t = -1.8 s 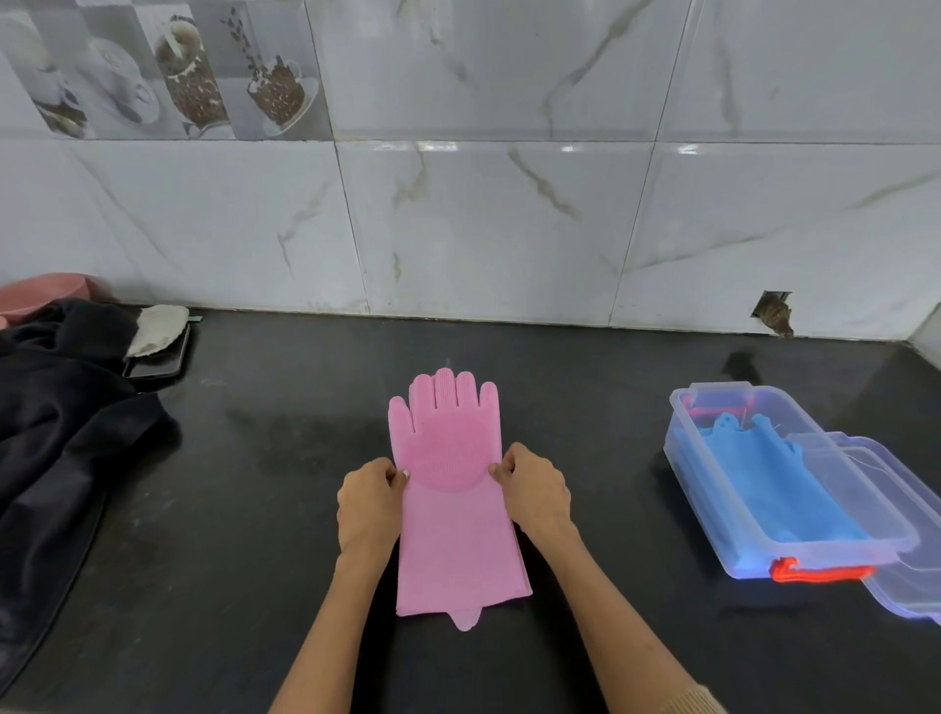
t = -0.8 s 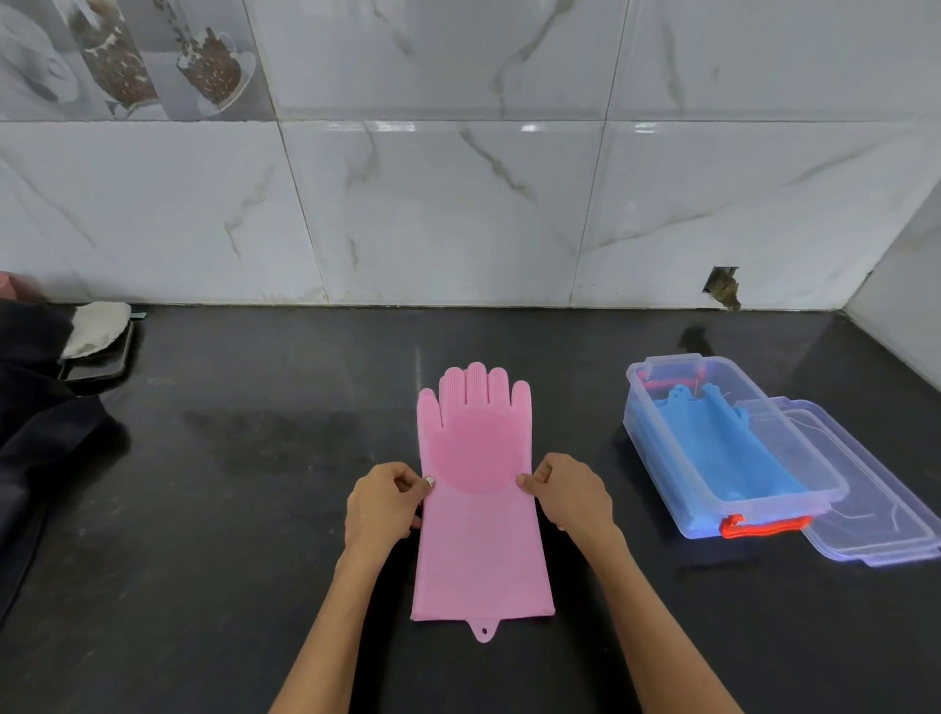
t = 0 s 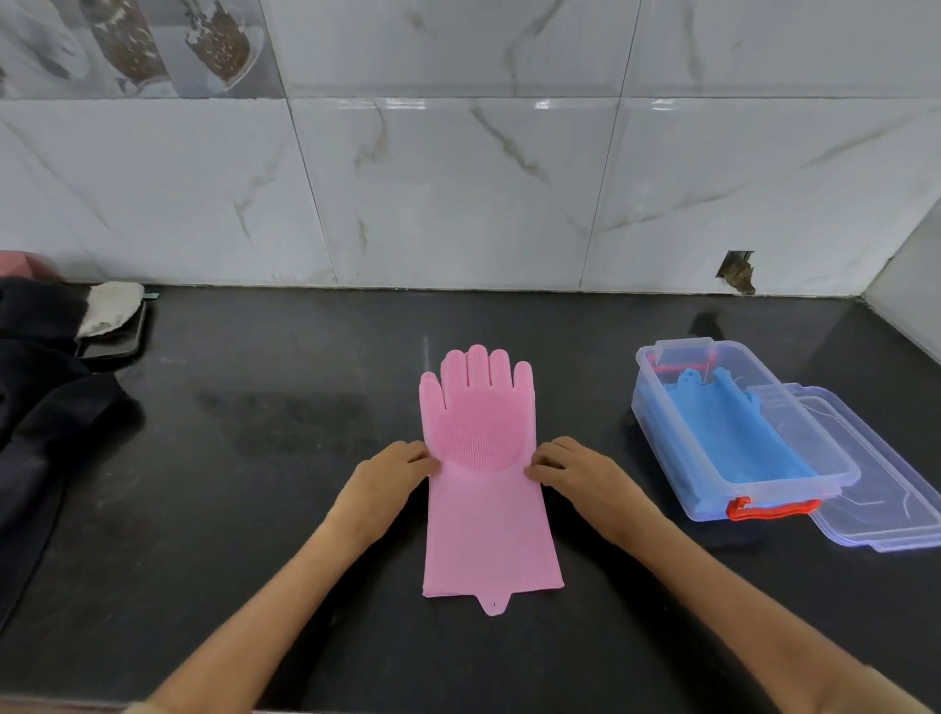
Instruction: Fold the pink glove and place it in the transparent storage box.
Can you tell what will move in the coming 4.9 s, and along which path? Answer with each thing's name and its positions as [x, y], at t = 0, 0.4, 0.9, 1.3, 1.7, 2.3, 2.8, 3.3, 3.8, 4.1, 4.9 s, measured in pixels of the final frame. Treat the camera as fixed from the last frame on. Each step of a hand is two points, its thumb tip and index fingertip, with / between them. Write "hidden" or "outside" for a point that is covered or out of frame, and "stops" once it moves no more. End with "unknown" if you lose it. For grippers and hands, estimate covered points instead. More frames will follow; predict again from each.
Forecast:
pink rubber glove: [485, 478] [486, 481] [486, 482] [479, 416] [474, 393] [481, 393] [479, 390] [474, 423] [469, 445] [527, 381] [729, 386]
left hand: [412, 476]/[440, 455] [385, 514]/[428, 486] [383, 522]/[429, 499] [430, 427]/[430, 440] [425, 402]/[427, 431] [441, 384]/[422, 382] [443, 379]/[445, 392] [441, 401]/[433, 398] [432, 422]/[427, 411] [488, 358]/[473, 342] [727, 398]/[700, 330]
right hand: [543, 490]/[518, 466] [552, 491]/[521, 466] [547, 481]/[524, 469] [523, 418]/[526, 434] [528, 410]/[531, 422] [520, 423]/[542, 379] [513, 384]/[526, 368] [505, 395]/[504, 386] [508, 409]/[503, 394] [583, 338]/[587, 314] [771, 372]/[764, 342]

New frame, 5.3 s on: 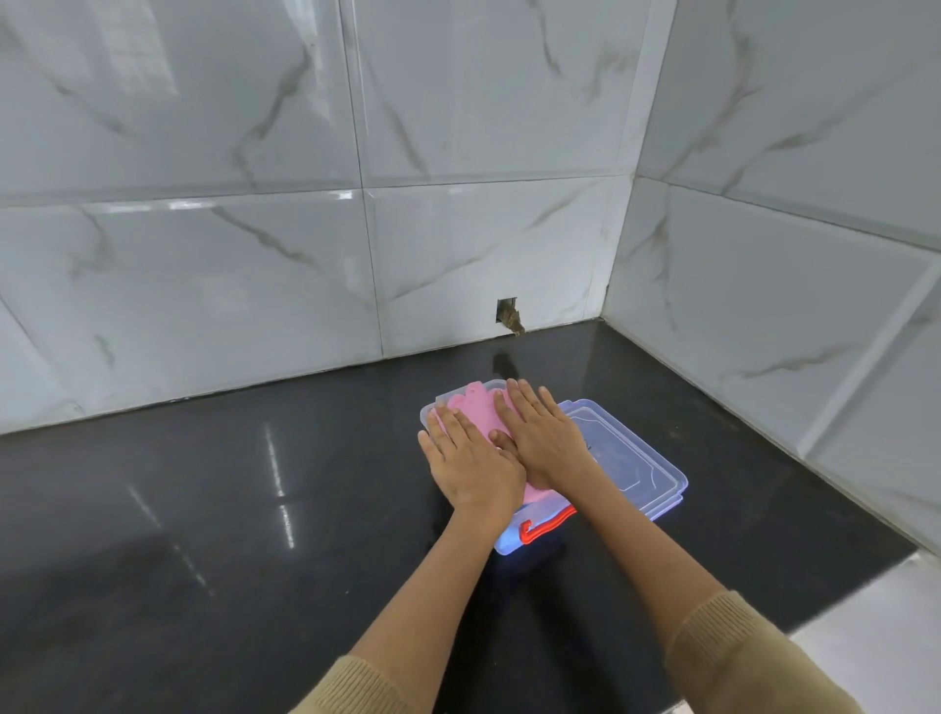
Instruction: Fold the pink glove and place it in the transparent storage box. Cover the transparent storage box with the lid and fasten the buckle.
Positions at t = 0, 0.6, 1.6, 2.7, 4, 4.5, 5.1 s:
pink rubber glove: [484, 420] [477, 428] [402, 482] [174, 557] [181, 550] stops
transparent storage box with red buckles: [507, 474] [507, 474] [409, 494] [188, 570] [196, 565] stops
transparent plastic lid: [617, 461] [617, 461] [617, 461] [617, 461] [537, 454] [297, 439] [211, 530]
left hand: [491, 430]/[447, 402] [490, 468]/[459, 422] [364, 484]/[366, 469] [118, 569]/[149, 569] [520, 445]/[510, 439] [231, 434]/[249, 436] [105, 520]/[132, 506]
right hand: [492, 429]/[497, 386] [493, 457]/[486, 409] [455, 467]/[436, 469] [256, 523]/[247, 513] [585, 440]/[588, 426] [236, 486]/[217, 430] [246, 499]/[218, 468]

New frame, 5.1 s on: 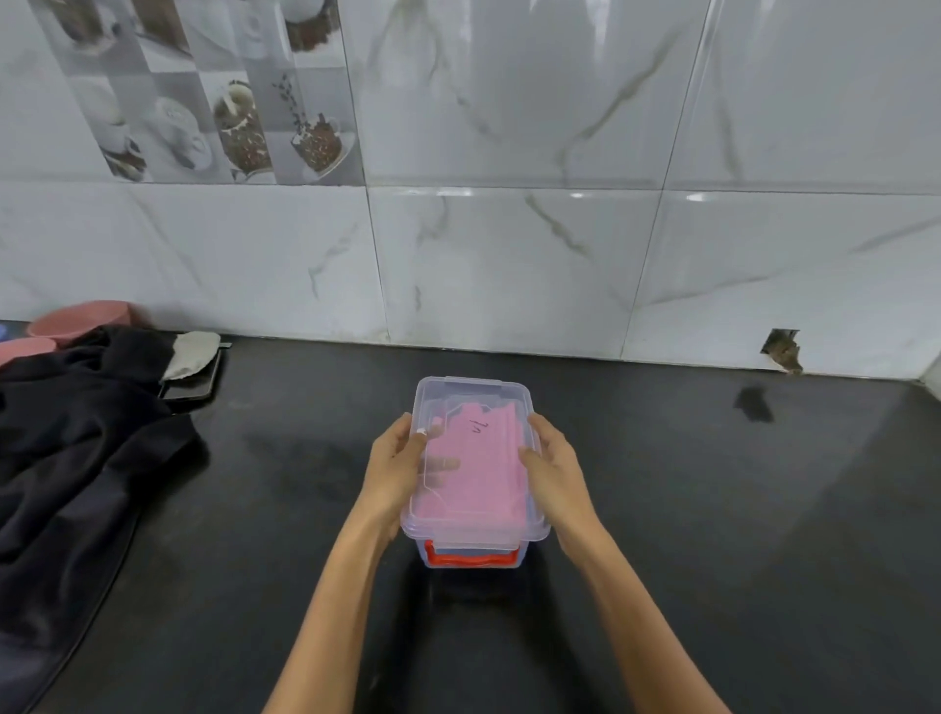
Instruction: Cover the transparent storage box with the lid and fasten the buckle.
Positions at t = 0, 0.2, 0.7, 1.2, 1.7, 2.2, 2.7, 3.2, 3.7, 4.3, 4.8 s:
pink rubber glove: [475, 471] [475, 471] [475, 471] [475, 471] [475, 471] [532, 458] [547, 448] [589, 461] stops
transparent storage box with red buckles: [473, 493] [473, 493] [473, 493] [473, 493] [502, 492] [537, 489] [557, 486] [565, 488] stops
transparent plastic lid: [475, 459] [474, 459] [467, 468] [474, 467] [502, 477] [537, 472] [558, 470] stops
left hand: [432, 423]/[447, 420] [429, 424]/[451, 415] [423, 438]/[446, 426] [429, 436]/[435, 427] [452, 392]/[454, 407] [458, 404]/[463, 403] [501, 474]/[509, 419] [561, 444]/[550, 412] stops
right hand: [521, 446]/[507, 413] [527, 454]/[521, 414] [518, 457]/[528, 418] [520, 436]/[522, 414] [533, 382]/[528, 417] [545, 369]/[542, 384] [559, 467]/[580, 433] [574, 466]/[574, 430] [651, 488]/[684, 464] [631, 491]/[623, 500] [647, 484]/[691, 476]

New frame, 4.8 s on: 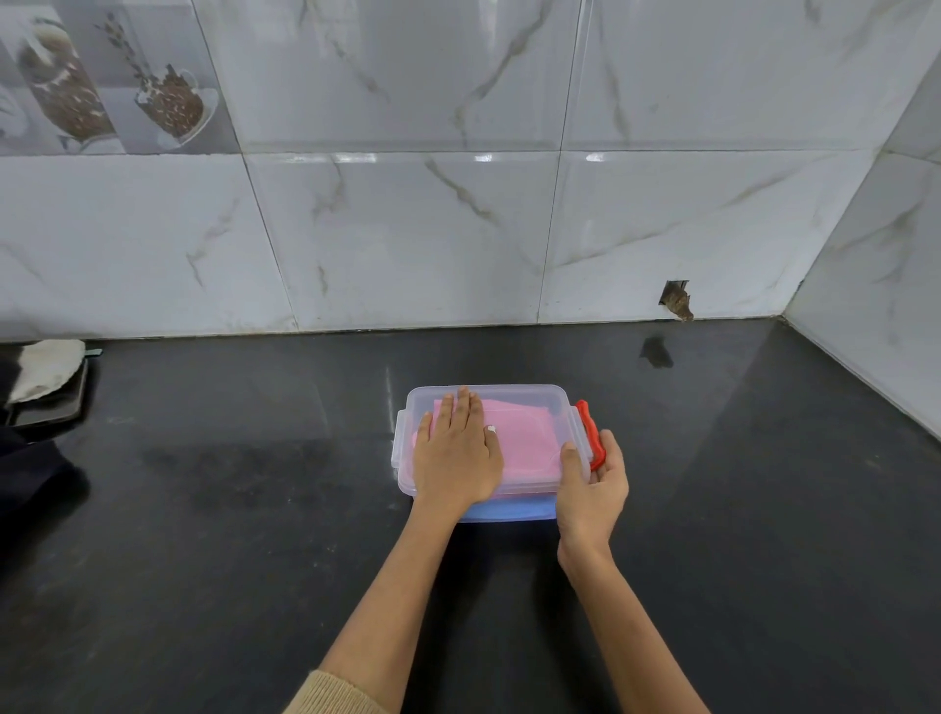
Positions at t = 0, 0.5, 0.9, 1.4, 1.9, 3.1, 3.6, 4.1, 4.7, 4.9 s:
left hand: [485, 421]/[469, 384] [484, 421]/[468, 385] [485, 422]/[469, 385] [485, 422]/[469, 387] [479, 421]/[463, 386] [435, 433]/[414, 447] [417, 427]/[385, 410] [410, 425]/[394, 404] [463, 413]/[442, 367] [467, 420]/[448, 384]
right hand: [569, 441]/[607, 427] [573, 442]/[603, 424] [576, 448]/[591, 419] [506, 418]/[512, 380] [499, 428]/[505, 390] stops

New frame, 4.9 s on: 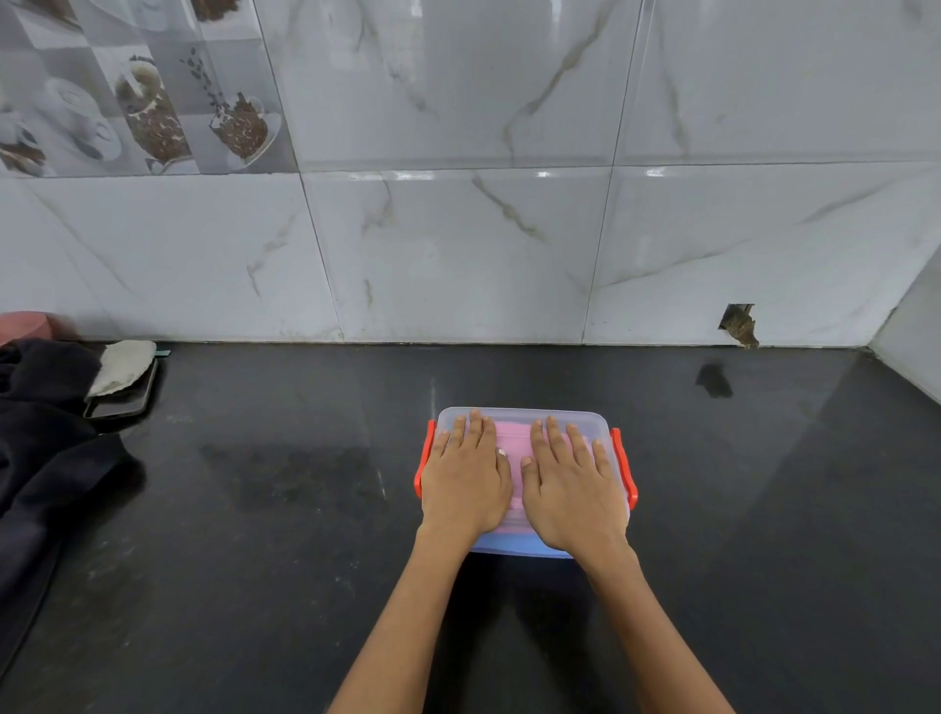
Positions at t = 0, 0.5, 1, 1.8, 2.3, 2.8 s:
pink rubber glove: [516, 465] [516, 465] [514, 469] [584, 468] [710, 489] [753, 495]
transparent storage box with red buckles: [526, 484] [526, 484] [525, 486] [579, 492] [674, 509] [715, 512]
transparent plastic lid: [525, 467] [526, 470] [523, 469] [583, 473] [684, 491] [729, 496]
left hand: [498, 443]/[482, 404] [470, 416]/[463, 376] [413, 455]/[461, 453] [475, 445]/[523, 454] [558, 441]/[594, 439] [675, 486]/[659, 468]
right hand: [527, 455]/[539, 412] [547, 430]/[545, 394] [637, 448]/[610, 431] [684, 479]/[649, 461] [790, 544]/[779, 525] [797, 556]/[809, 580]

